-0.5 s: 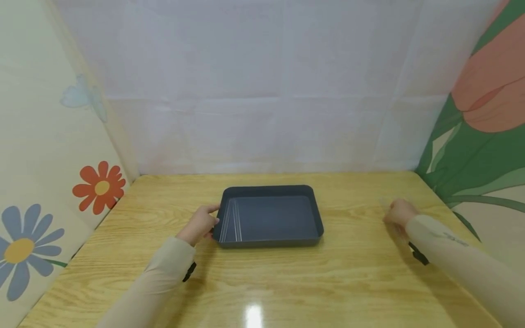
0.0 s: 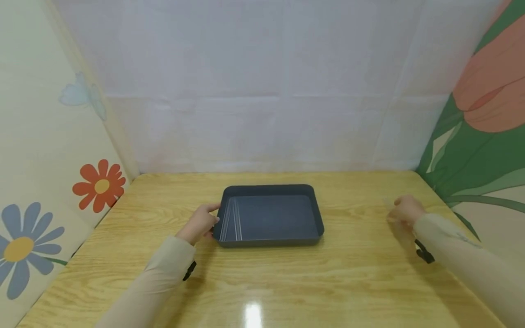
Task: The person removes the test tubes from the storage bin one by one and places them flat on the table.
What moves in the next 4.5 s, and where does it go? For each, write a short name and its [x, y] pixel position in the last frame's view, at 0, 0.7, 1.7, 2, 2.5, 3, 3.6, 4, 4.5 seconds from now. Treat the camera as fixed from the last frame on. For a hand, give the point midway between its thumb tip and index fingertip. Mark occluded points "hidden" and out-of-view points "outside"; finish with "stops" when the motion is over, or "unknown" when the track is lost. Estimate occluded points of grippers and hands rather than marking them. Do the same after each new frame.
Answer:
right hand: [385, 211] [382, 198] [360, 187] [355, 189] [341, 186] [326, 184] [312, 184] [300, 185] [292, 185]

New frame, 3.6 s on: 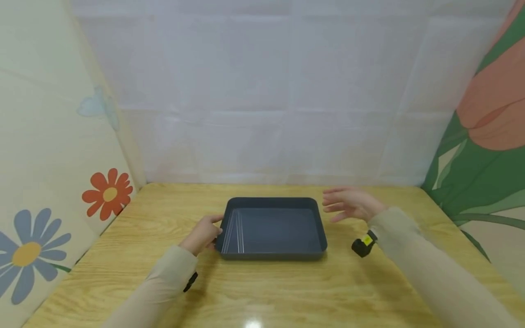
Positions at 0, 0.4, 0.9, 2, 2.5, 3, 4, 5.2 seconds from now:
right hand: [315, 196] [303, 197] [295, 197] [270, 203] [263, 203] [253, 208] [236, 217] [231, 228]

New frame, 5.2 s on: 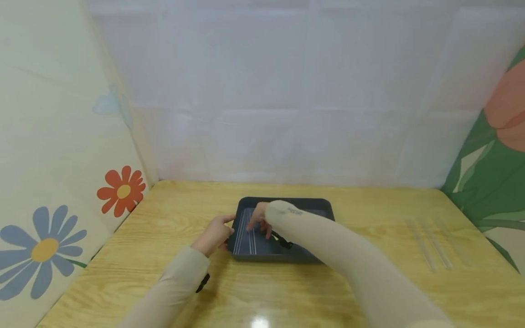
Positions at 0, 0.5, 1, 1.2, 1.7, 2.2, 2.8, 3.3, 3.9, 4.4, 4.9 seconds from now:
clear glass test tube: [252, 234] [260, 233] [264, 223] [266, 222] [284, 216] [292, 212] [295, 216] [301, 218] [309, 216] [319, 217] [327, 218]
right hand: [242, 228] [246, 224] [249, 219] [252, 216] [267, 204] [277, 198] [279, 201] [285, 202] [294, 200] [303, 200] [312, 201]

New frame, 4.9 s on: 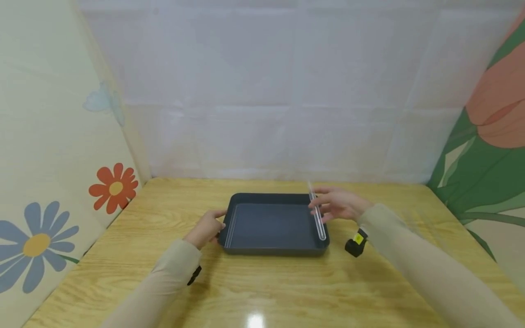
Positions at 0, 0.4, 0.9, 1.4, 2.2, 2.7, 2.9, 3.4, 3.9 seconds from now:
clear glass test tube: [317, 211] [321, 213] [330, 214] [337, 215] [353, 221] [359, 222] [359, 222] [366, 224] [374, 222]
right hand: [302, 197] [308, 198] [315, 200] [322, 201] [336, 206] [343, 208] [344, 208] [352, 209] [359, 207]

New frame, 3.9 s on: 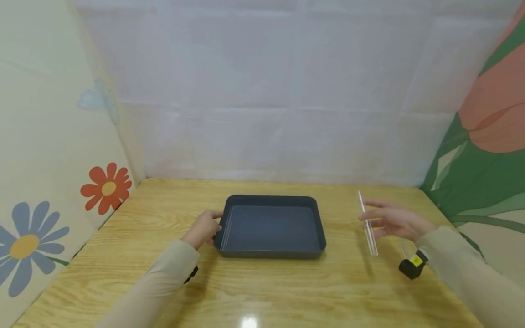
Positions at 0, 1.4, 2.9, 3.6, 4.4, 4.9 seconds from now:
clear glass test tube: [368, 224] [382, 226] [390, 234] [389, 238] [386, 240] [385, 240]
right hand: [354, 209] [368, 211] [377, 221] [375, 226] [373, 229] [373, 232]

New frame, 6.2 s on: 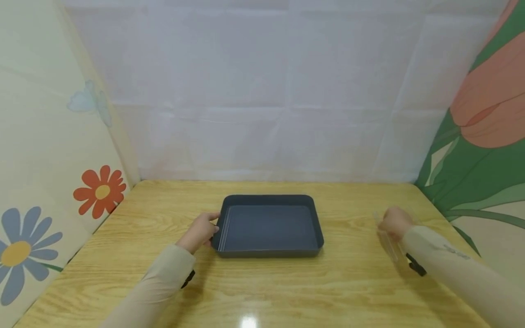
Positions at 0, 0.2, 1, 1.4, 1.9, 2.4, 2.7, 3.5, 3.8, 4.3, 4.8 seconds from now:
right hand: [375, 229] [377, 220] [372, 207] [362, 203] [352, 198] [341, 195] [335, 194] [321, 193] [316, 194] [308, 195] [304, 194]

